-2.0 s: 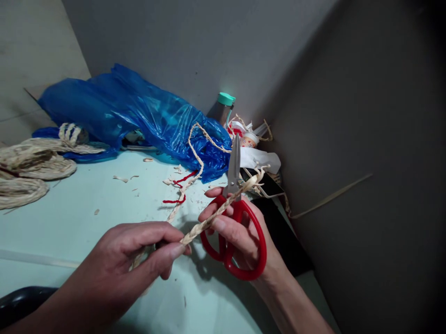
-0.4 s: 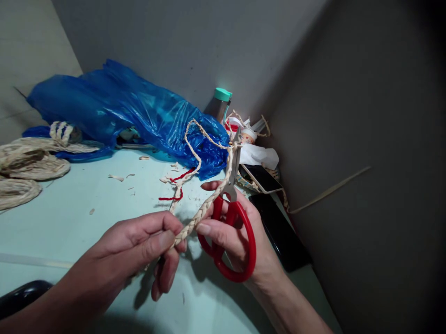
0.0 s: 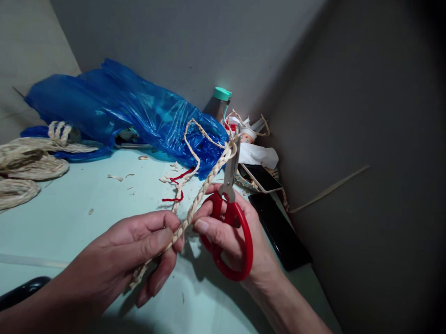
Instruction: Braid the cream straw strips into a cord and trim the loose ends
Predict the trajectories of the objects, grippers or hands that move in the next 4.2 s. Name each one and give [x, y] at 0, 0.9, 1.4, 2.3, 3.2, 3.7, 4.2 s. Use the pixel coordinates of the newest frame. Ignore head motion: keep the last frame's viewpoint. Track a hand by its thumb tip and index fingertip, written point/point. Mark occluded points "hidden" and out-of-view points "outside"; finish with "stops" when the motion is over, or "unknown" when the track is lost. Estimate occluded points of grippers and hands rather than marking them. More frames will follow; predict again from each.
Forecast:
red-handled scissors: [227, 205] [247, 197] [229, 206] [201, 219] [207, 220] [222, 203] [226, 200]
braided cream straw cord: [184, 225] [193, 229] [140, 175] [161, 198] [164, 202] [175, 219] [188, 224]
left hand: [186, 231]/[181, 246] [187, 245]/[184, 257] [140, 182]/[140, 200] [152, 214]/[168, 219] [159, 214]/[169, 226] [175, 225]/[182, 220] [185, 234]/[188, 235]
right hand: [194, 227]/[205, 197] [223, 198]/[229, 181] unknown

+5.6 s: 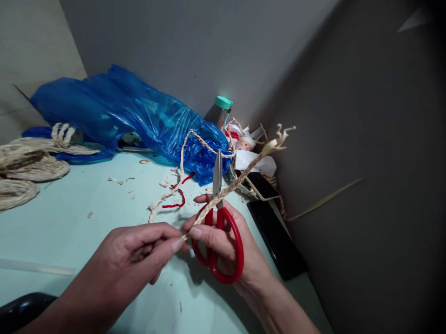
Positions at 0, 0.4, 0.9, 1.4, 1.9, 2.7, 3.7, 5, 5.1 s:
red-handled scissors: [217, 215] [216, 216] [218, 214] [209, 218] [201, 222] [206, 220] [237, 202] [228, 212] [228, 213]
braided cream straw cord: [192, 230] [190, 229] [185, 232] [168, 216] [163, 213] [169, 208] [193, 235] [187, 231] [187, 232]
left hand: [185, 241]/[183, 260] [188, 241]/[183, 251] [173, 243]/[186, 232] [171, 217]/[178, 210] [167, 219]/[174, 245] [168, 217]/[177, 205] [189, 249]/[188, 244] [173, 240]/[190, 231] [173, 241]/[189, 230]
right hand: [189, 233]/[198, 204] [188, 237]/[198, 205] [192, 230]/[204, 206] [197, 229]/[203, 220] [207, 233]/[201, 204] [210, 228]/[203, 214] [221, 201]/[223, 193] [187, 232]/[207, 201] [187, 233]/[207, 201]

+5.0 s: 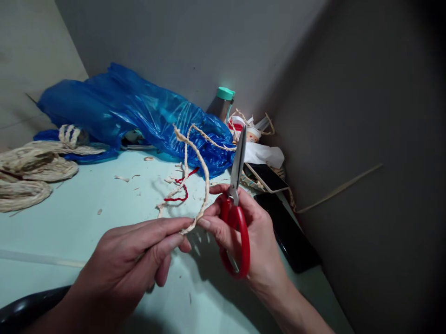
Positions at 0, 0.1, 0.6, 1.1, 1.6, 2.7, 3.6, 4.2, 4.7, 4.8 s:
red-handled scissors: [233, 205] [233, 206] [237, 205] [212, 212] [211, 214] [213, 215] [217, 217] [226, 222] [211, 249] [212, 249]
braided cream straw cord: [192, 225] [192, 226] [187, 216] [163, 198] [165, 200] [168, 200] [168, 201] [155, 189] stops
left hand: [179, 235]/[195, 225] [179, 235]/[195, 225] [180, 224]/[189, 212] [163, 202]/[171, 220] [166, 204]/[174, 224] [167, 202]/[177, 221] [168, 207]/[178, 213] [155, 194]/[158, 188] [149, 188]/[156, 188] [149, 189]/[156, 188]
right hand: [192, 227]/[212, 195] [192, 227]/[211, 195] [212, 213]/[221, 194] [215, 225]/[212, 197] [219, 215]/[212, 198] [222, 223]/[215, 199] [225, 213]/[217, 198] [212, 230]/[207, 242] [217, 242]/[192, 298] [216, 241]/[191, 299]

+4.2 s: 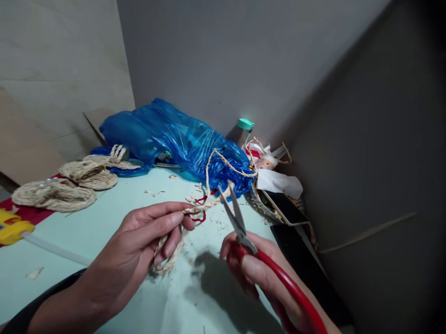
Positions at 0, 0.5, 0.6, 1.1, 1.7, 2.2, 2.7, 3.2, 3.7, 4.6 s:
red-handled scissors: [251, 252] [235, 278] [236, 278] [238, 280] [238, 279] [237, 277] [239, 285] [257, 244] [223, 253] [234, 244]
braided cream straw cord: [190, 212] [187, 210] [188, 212] [189, 215] [188, 216] [186, 214] [187, 211] [208, 244] [195, 246] [185, 210]
left hand: [191, 217]/[192, 210] [186, 211]/[190, 210] [186, 211]/[190, 210] [189, 212]/[192, 215] [190, 213]/[192, 214] [189, 212]/[191, 212] [187, 209]/[189, 213] [205, 235]/[202, 251] [212, 246]/[204, 259] [186, 210]/[186, 218]
right hand: [240, 259]/[230, 269] [243, 272]/[216, 328] [242, 271]/[215, 329] [250, 267]/[215, 333] [249, 268]/[221, 323] [243, 274]/[223, 321] [228, 301]/[220, 311] [224, 253]/[235, 227] [237, 271]/[223, 244] [237, 255]/[231, 225]

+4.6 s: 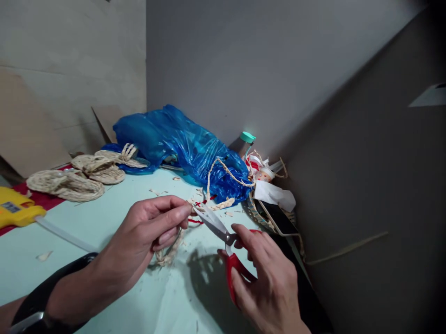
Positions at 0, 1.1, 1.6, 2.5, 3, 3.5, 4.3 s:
red-handled scissors: [232, 244] [230, 245] [232, 245] [260, 235] [269, 230] [254, 234] [252, 233]
braided cream straw cord: [193, 209] [196, 211] [195, 211] [217, 244] [219, 243] [218, 245] [219, 247]
left hand: [195, 209]/[193, 216] [196, 213]/[193, 216] [198, 215]/[195, 217] [215, 248]/[219, 249] [213, 250]/[218, 247] [216, 253]/[216, 261] [211, 254]/[220, 253]
right hand: [234, 255]/[230, 227] [239, 245]/[231, 226] [240, 247]/[233, 227] [245, 232]/[247, 221] [252, 226]/[256, 216] [233, 236]/[243, 215] [231, 234]/[239, 214]

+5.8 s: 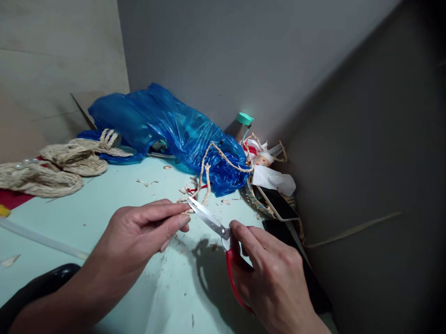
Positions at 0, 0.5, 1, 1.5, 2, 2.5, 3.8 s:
red-handled scissors: [229, 239] [240, 232] [226, 237] [229, 238] [224, 240] [222, 237] [238, 243]
braided cream straw cord: [192, 211] [191, 207] [190, 208] [192, 209] [191, 211] [190, 210] [208, 237]
left hand: [194, 214]/[196, 209] [190, 210]/[195, 205] [188, 214]/[190, 213] [188, 215]/[192, 214] [186, 217]/[188, 222] [191, 214]/[193, 215] [203, 238]/[200, 240]
right hand: [239, 244]/[226, 233] [242, 240]/[236, 235] [230, 249]/[225, 217] [232, 245]/[231, 218] [231, 243]/[225, 220] [230, 239]/[222, 224] [214, 247]/[219, 246]

